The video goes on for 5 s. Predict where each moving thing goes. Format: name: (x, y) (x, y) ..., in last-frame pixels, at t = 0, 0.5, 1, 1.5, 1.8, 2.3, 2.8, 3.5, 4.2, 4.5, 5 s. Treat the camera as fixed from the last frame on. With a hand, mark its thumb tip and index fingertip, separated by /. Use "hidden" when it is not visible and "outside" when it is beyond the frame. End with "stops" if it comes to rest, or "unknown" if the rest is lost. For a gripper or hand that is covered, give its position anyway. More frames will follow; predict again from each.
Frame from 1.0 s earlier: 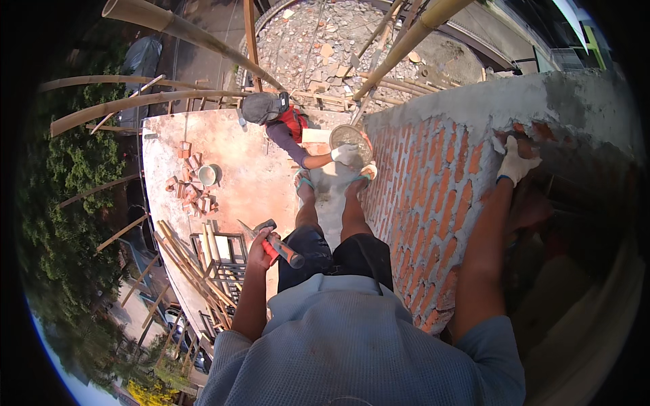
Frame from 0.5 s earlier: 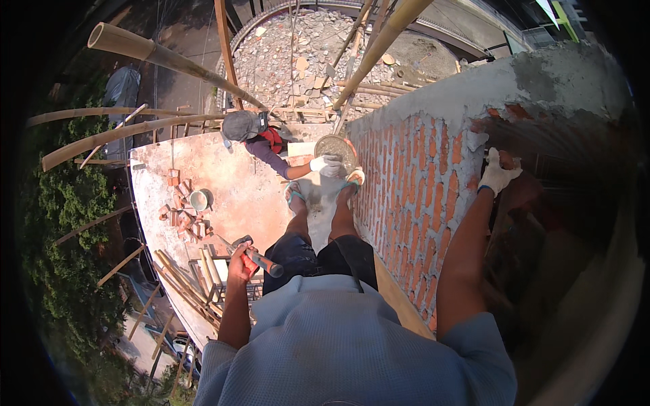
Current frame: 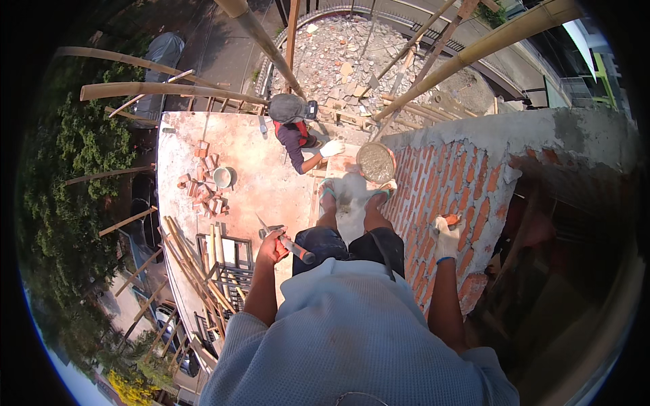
hammer and chisel with orange grips: (282, 242) (269, 277) (271, 275) (271, 247) (290, 252) (295, 280) (306, 294) (275, 281) (294, 241) (294, 252) (290, 250)
small red brick fragment: (452, 219) (371, 52) hidden hidden hidden hidden hidden hidden hidden hidden hidden
orange bucket of mortar: (376, 163) (376, 163) (376, 163) (376, 163) (376, 163) (376, 163) (377, 160) (401, 178) (513, 298) (515, 307) (510, 312)
left hand: (282, 228)/(284, 229) (267, 264)/(269, 263) (266, 263)/(271, 259) (276, 239)/(281, 236) (293, 247)/(298, 244) (296, 267)/(300, 264) (311, 290)/(313, 290) (278, 271)/(279, 270) (299, 242)/(298, 236) (300, 255)/(300, 248) (296, 250)/(296, 243)
right hand: (443, 218)/(455, 215) (407, 54)/(413, 68) (487, 161)/(495, 164) (511, 178)/(520, 189) (490, 198)/(488, 198) (394, 101)/(392, 106) (380, 168)/(379, 173) (429, 184)/(421, 187) (556, 352)/(555, 337) (553, 355)/(553, 339) (547, 350)/(538, 350)

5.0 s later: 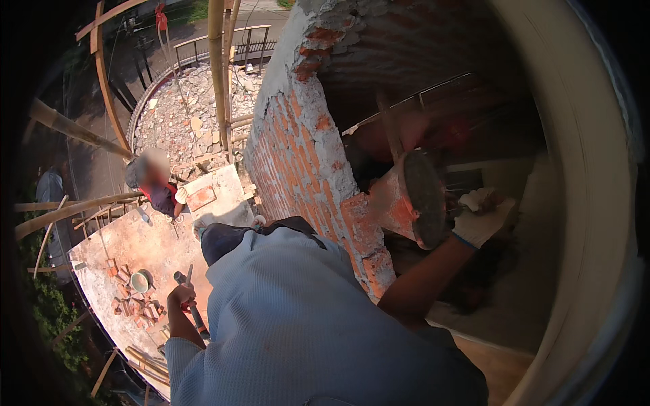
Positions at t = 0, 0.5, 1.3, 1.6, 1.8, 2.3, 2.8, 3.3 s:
hammer and chisel with orange grips: (190, 300) (197, 297) (204, 295) (205, 299) (207, 303) (197, 307) (181, 293) (162, 298)
orange bucket of mortar: (410, 199) (415, 202) (416, 194) (418, 185) (434, 176) (447, 181) hidden hidden
left hand: (194, 297)/(191, 291) (203, 293)/(200, 287) (208, 291)/(204, 286) (210, 294)/(206, 288) (212, 295)/(210, 294) (202, 302)/(202, 298) (189, 300)/(186, 293) (170, 297)/(167, 288)
right hand: (508, 198)/(495, 208) (506, 195)/(496, 200) (503, 182)/(494, 183) (499, 171)/(495, 171) (500, 167)/(499, 166) (490, 176)/(488, 173) (375, 201)/(392, 191) (349, 224)/(380, 196)

